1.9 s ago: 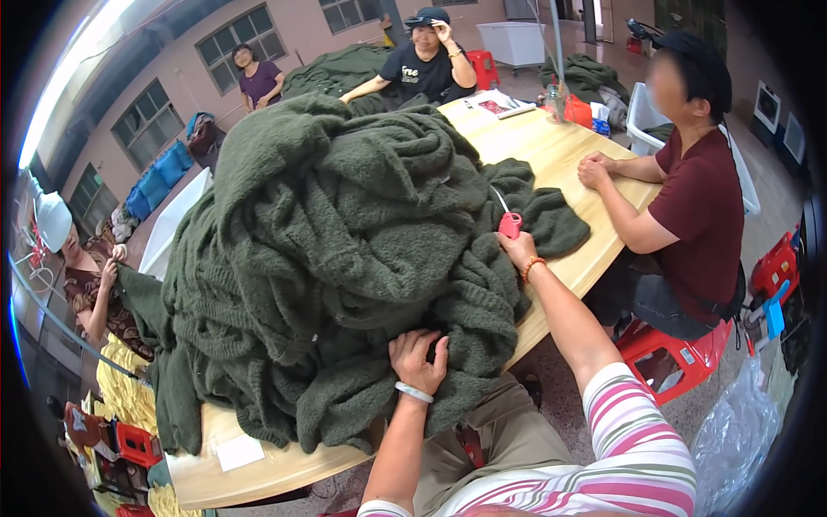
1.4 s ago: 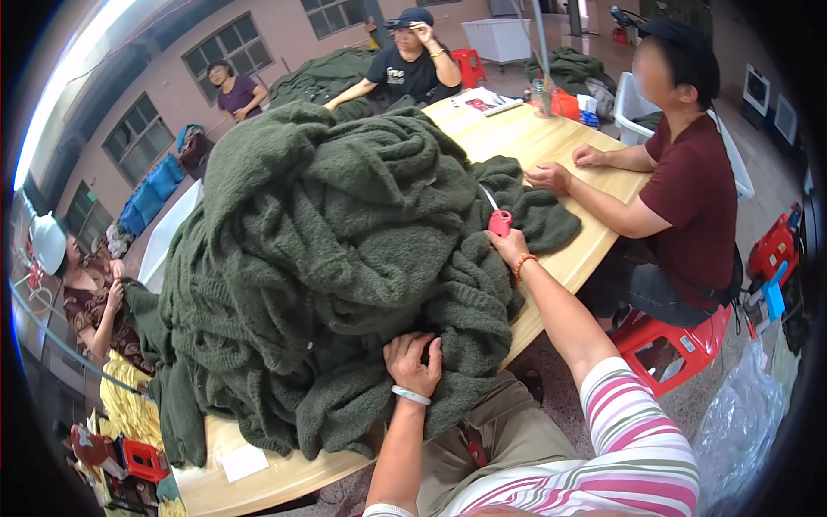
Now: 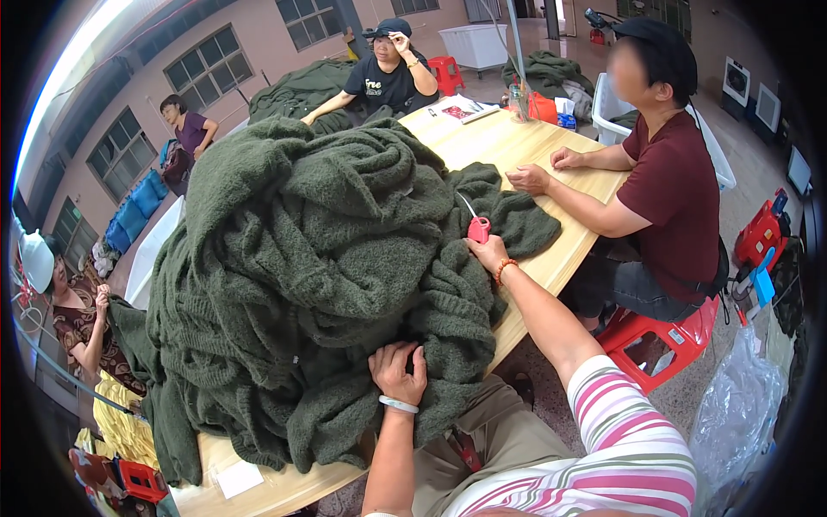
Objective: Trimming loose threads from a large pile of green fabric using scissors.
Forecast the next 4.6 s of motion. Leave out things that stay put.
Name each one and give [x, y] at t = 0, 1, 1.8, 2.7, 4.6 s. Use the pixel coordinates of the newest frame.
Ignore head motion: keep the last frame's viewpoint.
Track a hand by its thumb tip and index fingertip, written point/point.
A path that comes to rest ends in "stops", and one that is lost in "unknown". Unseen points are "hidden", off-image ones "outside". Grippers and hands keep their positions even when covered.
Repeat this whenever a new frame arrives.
pink air blow gun with metal nozzle: hidden [481, 229] [493, 224] hidden [513, 224]
left hand: [419, 348]/[414, 346] [420, 348]/[417, 345] [426, 345]/[423, 343] [462, 352]/[457, 349] [462, 355]/[455, 349]

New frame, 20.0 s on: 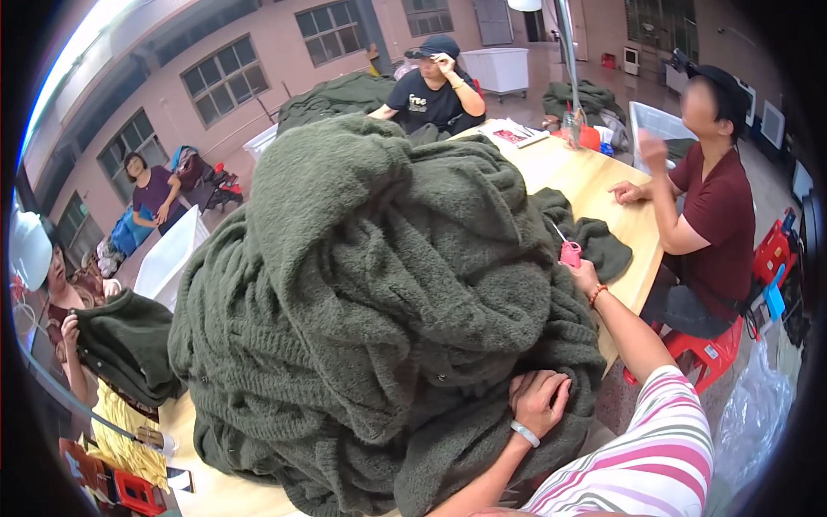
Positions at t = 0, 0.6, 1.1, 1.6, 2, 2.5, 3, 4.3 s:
pink air blow gun with metal nozzle: [570, 255] [577, 252] [577, 251] [577, 251] [576, 251] [577, 251] [577, 254] [624, 265]
left hand: [566, 380]/[564, 377] [569, 380]/[566, 376] [570, 380]/[567, 375] [570, 381]/[566, 376] [570, 380]/[567, 376] [570, 380]/[567, 376] [569, 383]/[566, 379] [444, 431]/[438, 417]
right hand: [558, 261]/[562, 267] [566, 259]/[567, 263] [568, 259]/[568, 263] [568, 260]/[568, 263] [568, 259]/[568, 263] [569, 260]/[569, 263] [564, 262]/[566, 266] [611, 267]/[611, 279]

